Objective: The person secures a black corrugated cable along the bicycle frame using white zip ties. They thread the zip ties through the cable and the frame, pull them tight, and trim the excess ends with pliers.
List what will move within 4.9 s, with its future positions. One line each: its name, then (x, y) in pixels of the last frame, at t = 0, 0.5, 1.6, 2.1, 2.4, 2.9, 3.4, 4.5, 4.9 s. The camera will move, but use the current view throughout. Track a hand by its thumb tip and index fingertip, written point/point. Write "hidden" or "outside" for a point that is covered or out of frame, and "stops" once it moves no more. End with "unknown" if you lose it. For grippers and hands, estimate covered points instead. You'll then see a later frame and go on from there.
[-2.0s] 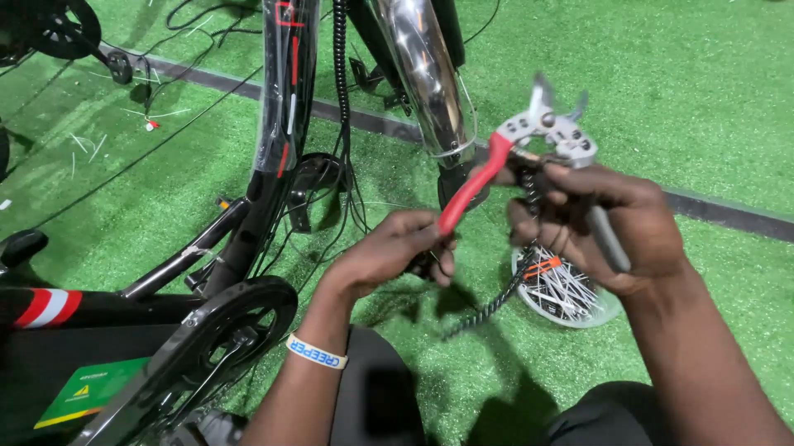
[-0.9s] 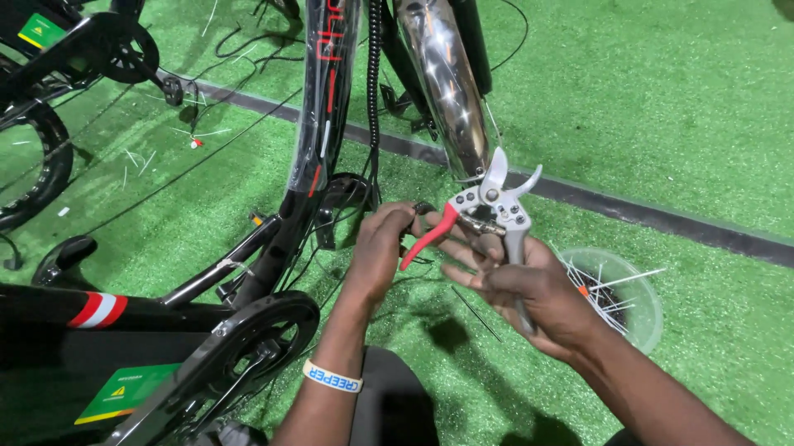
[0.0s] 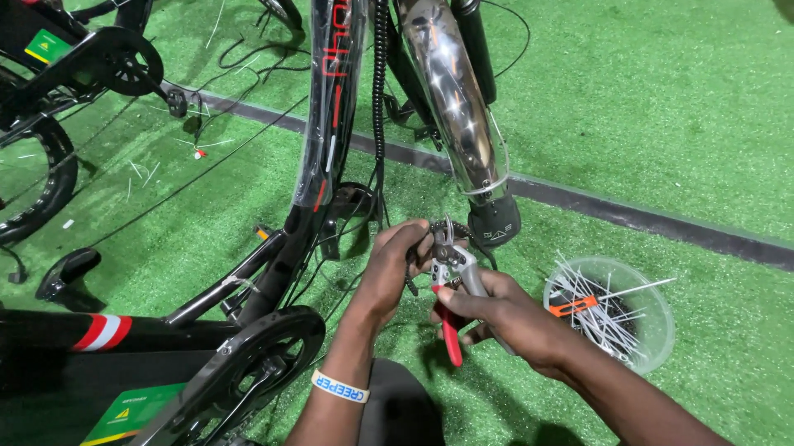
red-handled cutting pliers: (452, 273) (452, 277) (465, 364) stops
short black spiral wrap strip: (449, 229) (446, 234) (421, 228) (413, 197) (439, 219) (408, 197) (397, 194) (409, 201) (403, 191)
black spiral-wrapped cable bundle: (378, 97) (378, 97) (378, 97) (371, 82) (365, 92) (395, 91) (379, 80) (380, 95) (374, 80)
left hand: (421, 226)/(424, 250) (419, 229)/(417, 256) (405, 214)/(405, 214) (378, 183)/(392, 172) (378, 191)/(376, 178) (397, 192)/(402, 184) (386, 192)/(391, 178) (384, 187)/(393, 191) (378, 184)/(387, 191)
right hand: (444, 294)/(441, 301) (439, 301)/(443, 289) (426, 194)/(421, 190) (402, 163)/(399, 162) (413, 175)/(419, 176) (413, 199)/(416, 180) (397, 195)/(405, 177) (398, 198)/(401, 196) (395, 189)/(397, 194)

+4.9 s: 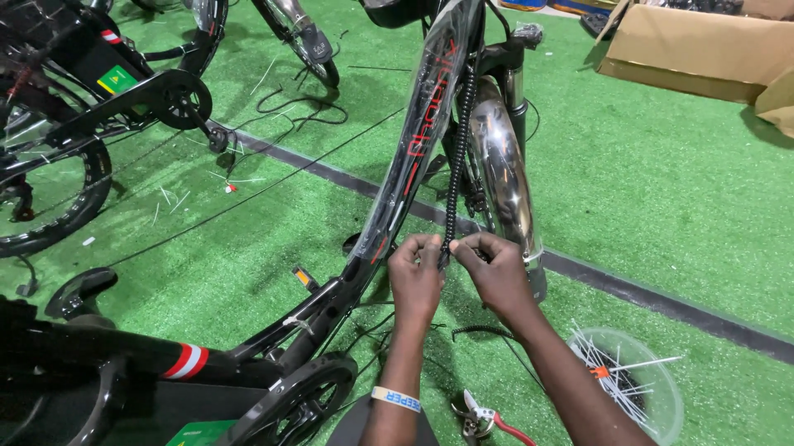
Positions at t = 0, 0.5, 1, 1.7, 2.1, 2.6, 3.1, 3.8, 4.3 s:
short black spiral wrap strip: (457, 250) (465, 253) (458, 258) (459, 251) (454, 253) (454, 253) (447, 251) (446, 255) (441, 253)
left hand: (432, 241)/(439, 247) (436, 252)/(445, 247) (432, 253)/(441, 248) (432, 255)/(438, 247) (447, 255)/(454, 242) (443, 246)/(448, 251) (444, 255)/(447, 245) (427, 254)/(435, 251) (430, 252)/(432, 248)

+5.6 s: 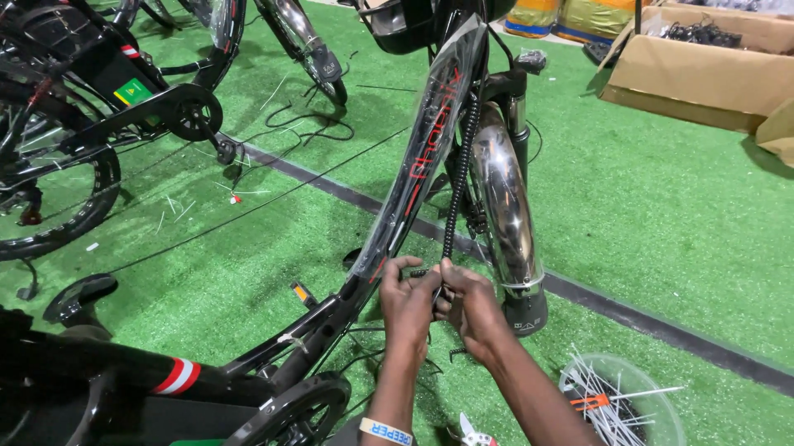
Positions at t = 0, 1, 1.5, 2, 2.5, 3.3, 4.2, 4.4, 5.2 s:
short black spiral wrap strip: (432, 274) (450, 287) (445, 285) (452, 277) (440, 280) (441, 285) (445, 278) (449, 281) (439, 287)
left hand: (437, 268)/(422, 262) (464, 327)/(478, 345) (437, 275)/(442, 274) (435, 271)/(436, 272) (428, 276)/(429, 274) stops
right hand: (444, 260)/(434, 271) (453, 273)/(460, 262) (455, 284)/(445, 275) (450, 281)/(450, 273) (443, 276)/(443, 267) (448, 269)/(452, 267) (447, 286)/(451, 273) (455, 284)/(452, 280) (445, 270)/(437, 266)

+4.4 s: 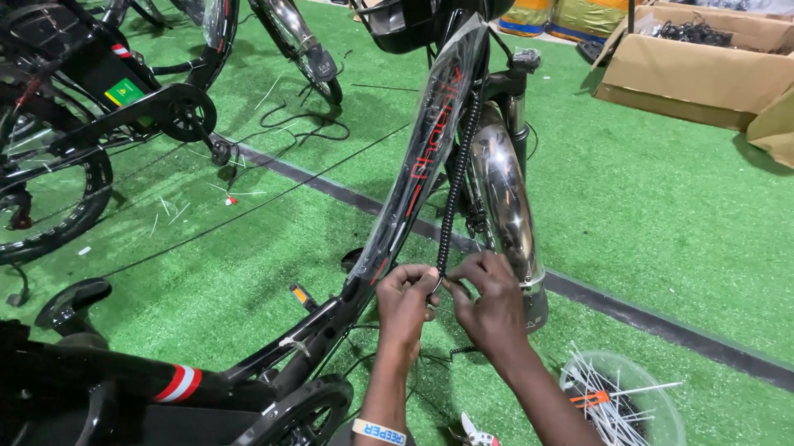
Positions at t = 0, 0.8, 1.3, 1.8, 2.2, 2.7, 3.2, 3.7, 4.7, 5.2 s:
short black spiral wrap strip: (447, 280) (437, 286) (456, 296) (447, 283) (452, 283) (450, 285) (444, 283) (424, 279) (456, 277) (436, 288)
left hand: (431, 273)/(432, 273) (429, 274)/(427, 274) (438, 301)/(442, 296) (436, 282)/(429, 268) (435, 279)/(434, 273) (437, 284)/(434, 273) (421, 285)/(431, 273) (428, 283)/(424, 276) (422, 277)/(428, 289) (429, 284)/(427, 274)
right hand: (453, 283)/(451, 280) (443, 269)/(434, 265) (457, 278)/(448, 277) (445, 285)/(445, 277) (456, 285)/(454, 280) (448, 289)/(449, 286) (442, 285)/(441, 282) (441, 278)/(438, 274) (446, 276)/(442, 268) (444, 275)/(446, 273)

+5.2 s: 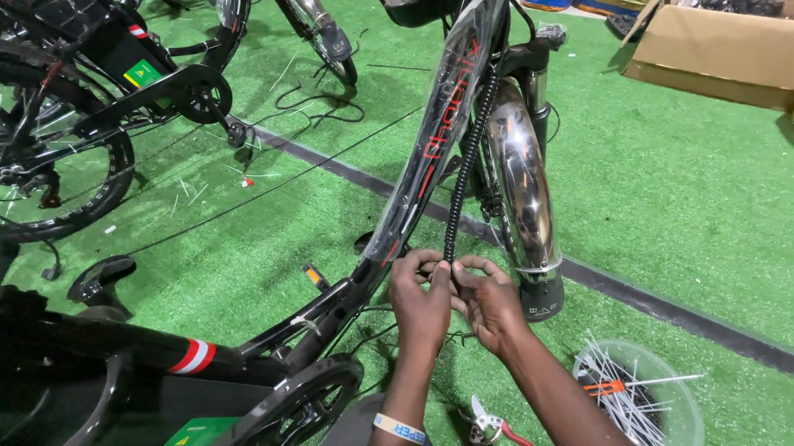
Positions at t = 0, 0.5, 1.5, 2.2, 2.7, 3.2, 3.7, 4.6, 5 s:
short black spiral wrap strip: (450, 275) (435, 276) (448, 277) (458, 269) (445, 277) (450, 277) (450, 280) (452, 277) (426, 276)
left hand: (443, 270)/(441, 260) (414, 259)/(421, 265) (443, 293)/(451, 291) (440, 268)/(442, 259) (433, 272)/(432, 263) (439, 285)/(452, 300) (464, 320)/(465, 320) (445, 275)/(447, 269) (432, 276)/(430, 269)
right hand: (459, 262)/(462, 260) (449, 268)/(438, 266) (454, 273)/(451, 261) (464, 275)/(459, 266) (456, 277)/(450, 267) (448, 265)/(454, 265) (454, 277)/(451, 271) (453, 281)/(455, 275) (443, 271)/(443, 266)

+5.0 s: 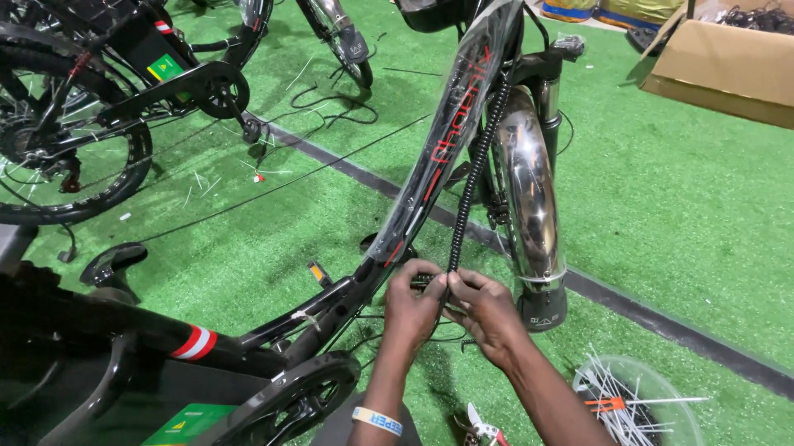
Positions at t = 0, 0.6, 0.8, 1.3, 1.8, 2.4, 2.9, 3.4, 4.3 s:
short black spiral wrap strip: (434, 280) (456, 278) (461, 280) (458, 277) (460, 279) (456, 281) (455, 285) (444, 275) (467, 287)
left hand: (441, 281)/(439, 273) (454, 278)/(452, 293) (453, 305)/(457, 287) (451, 270)/(452, 263) (452, 283)/(449, 270) (454, 282)/(446, 268) (447, 285)/(448, 282) (444, 279)/(439, 265) (474, 330)/(488, 325)
right hand: (452, 276)/(452, 272) (457, 276)/(455, 279) (466, 276)/(463, 282) (461, 279)/(461, 281) (475, 286)/(471, 279) (469, 284)/(468, 278) (460, 285)/(461, 283) (456, 282)/(449, 281) (474, 287)/(474, 281)

